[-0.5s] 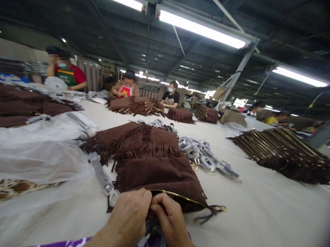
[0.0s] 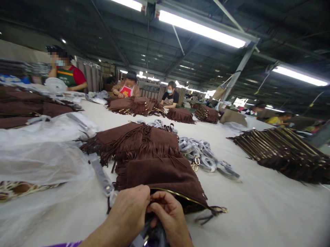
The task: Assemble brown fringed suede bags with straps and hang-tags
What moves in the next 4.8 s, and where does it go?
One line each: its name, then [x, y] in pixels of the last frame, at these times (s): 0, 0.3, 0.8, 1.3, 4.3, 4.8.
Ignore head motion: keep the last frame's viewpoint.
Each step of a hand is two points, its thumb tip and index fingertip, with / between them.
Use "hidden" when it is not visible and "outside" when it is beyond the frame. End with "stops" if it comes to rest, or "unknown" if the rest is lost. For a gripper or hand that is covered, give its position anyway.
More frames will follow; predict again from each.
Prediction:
brown fringed suede bag: [160, 180] [158, 179] [158, 180] [158, 181] [165, 177] [173, 180]
coiled strap in grey wrapping: [151, 235] [149, 235] [149, 237] [149, 237] [165, 179] [170, 179]
right hand: [150, 204]/[150, 201] [152, 204]/[153, 198] [155, 201]/[155, 204] [153, 200]/[155, 205] [182, 212]/[168, 209] [229, 232]/[230, 246]

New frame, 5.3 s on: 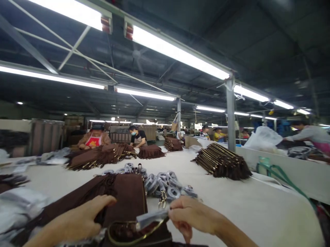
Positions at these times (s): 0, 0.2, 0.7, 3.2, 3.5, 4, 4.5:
brown fringed suede bag: [138, 232] [138, 238] [156, 239] hidden hidden hidden hidden
left hand: [101, 226]/[117, 209] [157, 205]/[152, 208] [110, 217]/[97, 228] outside outside outside outside
right hand: [175, 217]/[181, 227] [164, 209]/[169, 219] [193, 194]/[204, 206] outside outside outside outside

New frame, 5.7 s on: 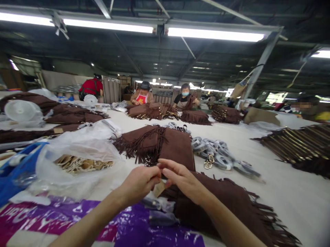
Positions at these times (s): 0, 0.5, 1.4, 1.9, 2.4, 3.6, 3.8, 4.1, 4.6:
brown fringed suede bag: [214, 206] [214, 206] [214, 206] [210, 198] [212, 197] [215, 200] [215, 201] [213, 199] [218, 197]
kraft hang-tag with string: [159, 188] [163, 184] [204, 240] [203, 237] [203, 235] [202, 243] [201, 240] [199, 235] [196, 227]
left hand: [156, 180]/[157, 186] [166, 172]/[166, 177] [172, 211]/[175, 209] [165, 202]/[169, 207] [163, 203]/[167, 208] [167, 208]/[169, 212] [165, 218]/[171, 221] [164, 207]/[170, 210] [162, 189]/[163, 195]
right hand: [163, 172]/[157, 166] [165, 175]/[164, 177] [202, 231]/[205, 246] [187, 211]/[188, 221] [180, 201]/[179, 207] [173, 209]/[172, 211] [177, 212]/[174, 215] [178, 212]/[180, 221] [181, 207]/[175, 202]

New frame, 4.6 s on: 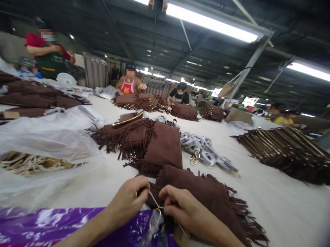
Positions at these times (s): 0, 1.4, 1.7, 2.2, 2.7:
kraft hang-tag with string: [181, 236] [170, 218] [167, 218] [169, 202] [156, 200]
left hand: [146, 192]/[146, 200] [153, 194]/[150, 198] [148, 187]/[146, 193] [150, 196]/[151, 193] [157, 196]/[160, 184]
right hand: [166, 212]/[160, 206] [162, 205]/[160, 195] [165, 227]/[160, 216] [170, 195]/[167, 194] [154, 198]/[155, 199]

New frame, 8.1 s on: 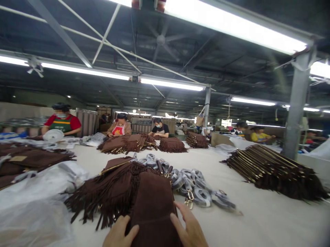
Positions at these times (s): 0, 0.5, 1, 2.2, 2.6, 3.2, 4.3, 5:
stack of brown fringed suede bags: [153, 213] [154, 208] [164, 202] [156, 224] [149, 223] [142, 226] [149, 227] [148, 232]
left hand: [136, 228]/[132, 221] [141, 216]/[139, 213] [162, 183]/[162, 174] [140, 215]/[146, 211] [140, 233]/[148, 211] [111, 209]/[116, 192] outside outside
right hand: [170, 215]/[170, 204] [163, 216]/[159, 205] [185, 202]/[185, 186] unknown

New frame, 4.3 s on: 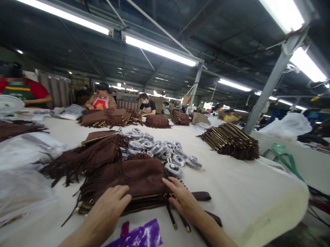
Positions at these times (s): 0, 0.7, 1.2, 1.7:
left hand: [115, 206]/[130, 203] [169, 199]/[168, 202] [154, 186]/[151, 196] [71, 186]/[69, 193]
right hand: [174, 201]/[162, 183] [171, 196]/[163, 193] [162, 196]/[161, 194] [170, 192]/[167, 195]

